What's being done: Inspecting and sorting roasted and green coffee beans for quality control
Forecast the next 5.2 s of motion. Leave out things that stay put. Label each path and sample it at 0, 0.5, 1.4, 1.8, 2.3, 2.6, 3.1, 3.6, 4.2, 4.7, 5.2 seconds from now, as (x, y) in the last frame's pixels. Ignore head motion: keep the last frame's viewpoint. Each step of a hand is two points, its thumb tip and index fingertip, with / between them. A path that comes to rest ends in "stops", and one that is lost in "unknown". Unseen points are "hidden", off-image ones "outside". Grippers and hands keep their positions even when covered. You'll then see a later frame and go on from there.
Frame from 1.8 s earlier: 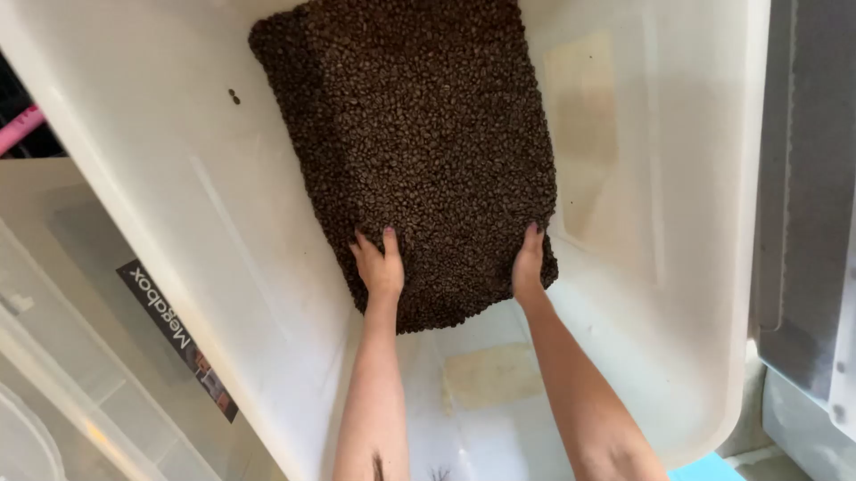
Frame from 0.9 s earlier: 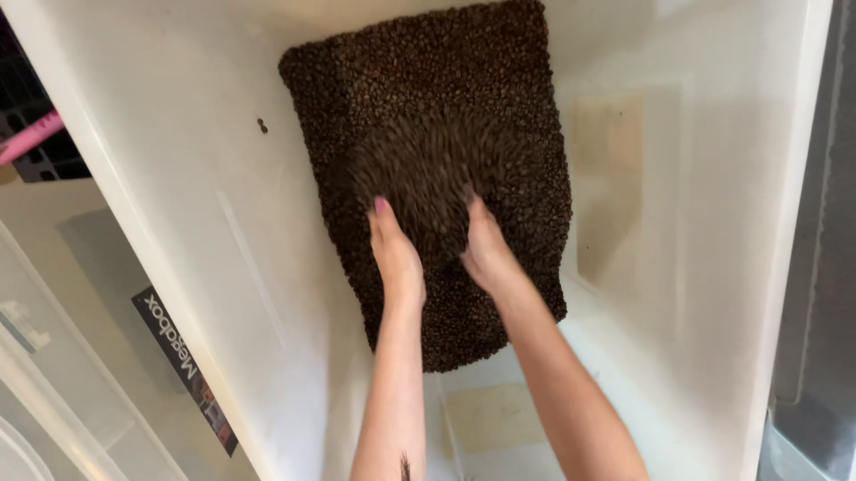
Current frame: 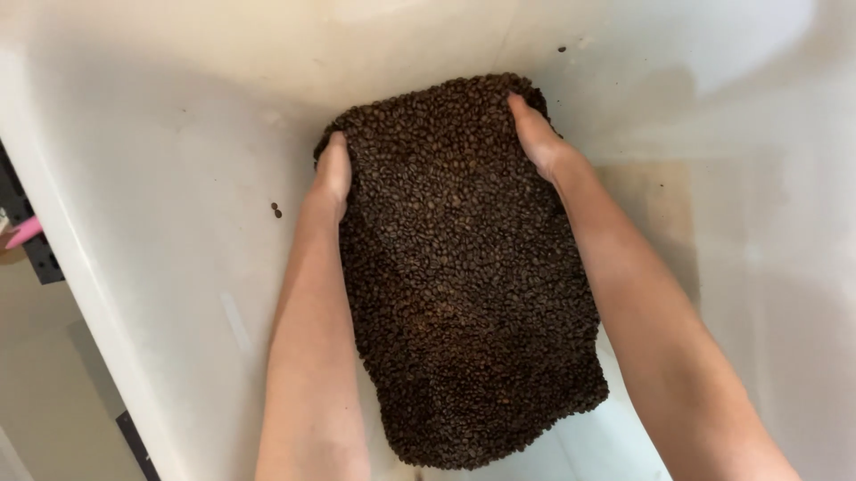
pile of roasted coffee beans: (461, 267) (456, 266) (458, 270) (458, 259) (458, 273) (459, 277) (460, 278) (461, 271) (455, 272) (464, 300) (472, 319)
left hand: (343, 132)/(340, 146) (419, 259)/(432, 259) (374, 147)/(383, 153) (444, 277)/(447, 273) (341, 222)/(307, 202) (334, 232)/(322, 222) (353, 243)/(347, 240) (352, 265)/(348, 265) (387, 278)/(382, 277) (411, 297)/(405, 299) (378, 413)/(368, 382)
right hand: (509, 92)/(513, 104) (463, 250)/(456, 268) (440, 138)/(447, 137) (478, 289)/(461, 288) (430, 125)/(417, 99) (374, 175)/(374, 169) (446, 246)/(437, 245) (523, 186)/(520, 193) (488, 233)/(506, 247) (510, 259)/(498, 272) (512, 410)/(502, 405)

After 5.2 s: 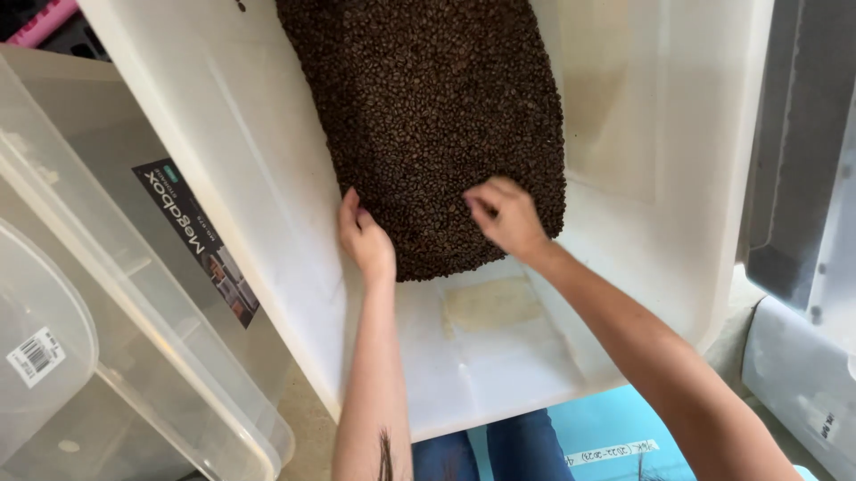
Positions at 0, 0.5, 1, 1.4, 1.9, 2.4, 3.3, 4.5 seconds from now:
left hand: (359, 211)/(349, 189) (371, 240)/(359, 218) (371, 240)/(361, 220) (371, 241)/(360, 223) (373, 240)/(361, 222) (372, 241)/(362, 222) (370, 237)/(363, 217) (392, 237)/(387, 223)
right hand: (470, 201)/(461, 195) (433, 235)/(426, 227) (428, 232)/(428, 229) (463, 215)/(457, 222) (459, 207)/(451, 202) (455, 207)/(440, 215) (405, 210)/(398, 200) (499, 186)/(481, 189)

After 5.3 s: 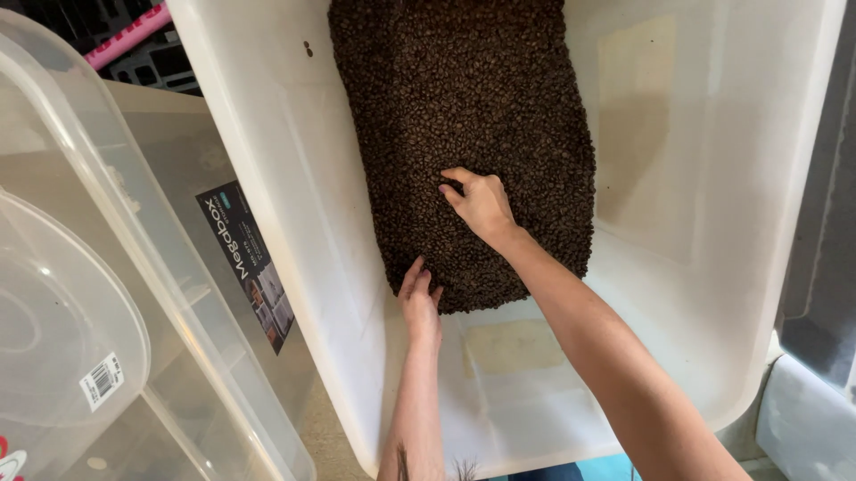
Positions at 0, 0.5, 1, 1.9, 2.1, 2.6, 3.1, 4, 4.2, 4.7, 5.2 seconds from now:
left hand: (428, 270)/(420, 255) (429, 280)/(423, 264) (442, 312)/(440, 296) outside outside outside outside outside outside outside outside
right hand: (449, 189)/(443, 176) (458, 194)/(452, 195) (524, 256)/(491, 277) outside outside outside outside outside outside outside outside

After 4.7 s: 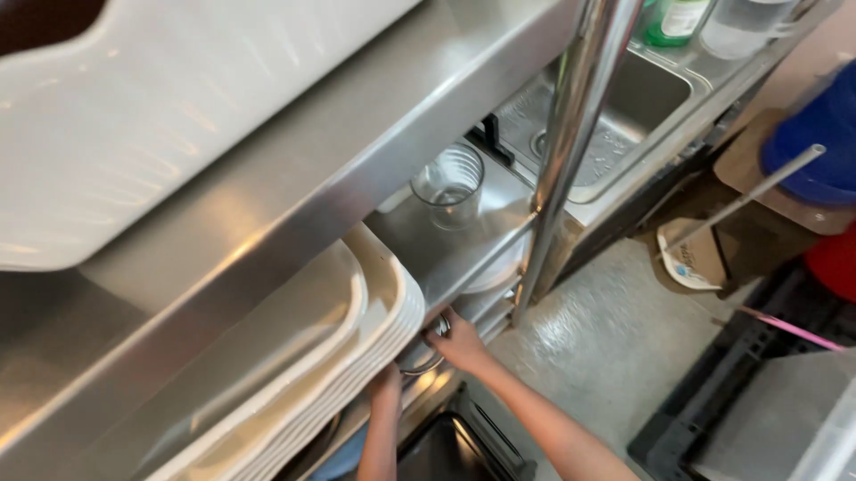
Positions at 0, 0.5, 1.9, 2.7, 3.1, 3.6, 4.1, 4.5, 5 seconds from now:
steel cup: (421, 347) (461, 433) outside outside outside outside stops
left hand: (383, 351)/(362, 367) (384, 411)/(422, 402) outside outside outside outside outside outside outside
right hand: (428, 333)/(432, 315) (501, 461)/(463, 471) unknown

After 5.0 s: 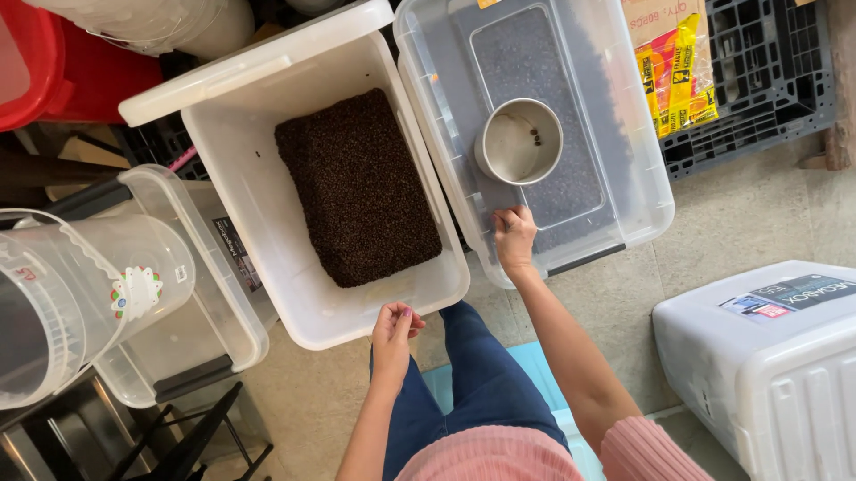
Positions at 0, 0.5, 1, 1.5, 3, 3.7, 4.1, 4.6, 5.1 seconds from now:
left hand: (407, 309)/(409, 312) (407, 311)/(409, 313) (400, 312)/(406, 316) (410, 304)/(416, 308) (522, 444)/(521, 443) outside outside outside outside
right hand: (495, 215)/(496, 213) (497, 214)/(493, 216) (502, 216)/(491, 210) (498, 218)/(492, 214) outside outside outside outside outside

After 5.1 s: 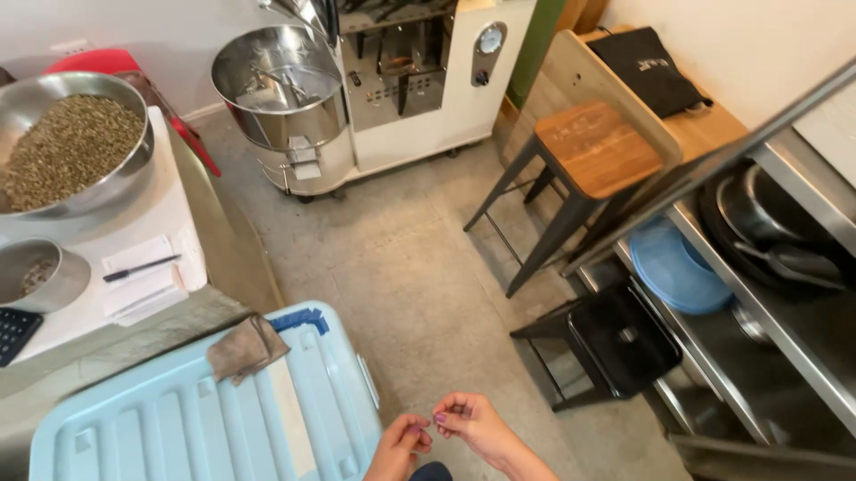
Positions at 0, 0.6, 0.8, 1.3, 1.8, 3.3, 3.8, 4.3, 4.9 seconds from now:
small steel cup with green coffee beans: (37, 277) (37, 277) (37, 277) (37, 277) (25, 278) (47, 270) (23, 248) (23, 248) hidden
left hand: (417, 428)/(428, 423) (369, 266)/(375, 261) (328, 247)/(328, 238) (231, 210)/(235, 207) (25, 275)/(37, 308) (77, 288)/(69, 309) (111, 244)/(121, 248) (181, 165)/(190, 164) (301, 141)/(304, 146)
right hand: (435, 419)/(437, 416) (386, 249)/(385, 249) (354, 208)/(351, 209) (231, 172)/(229, 172) (56, 196)/(59, 197) (59, 175)/(52, 176) (98, 173)/(94, 174) (149, 121)/(134, 123) (303, 84)/(292, 83)

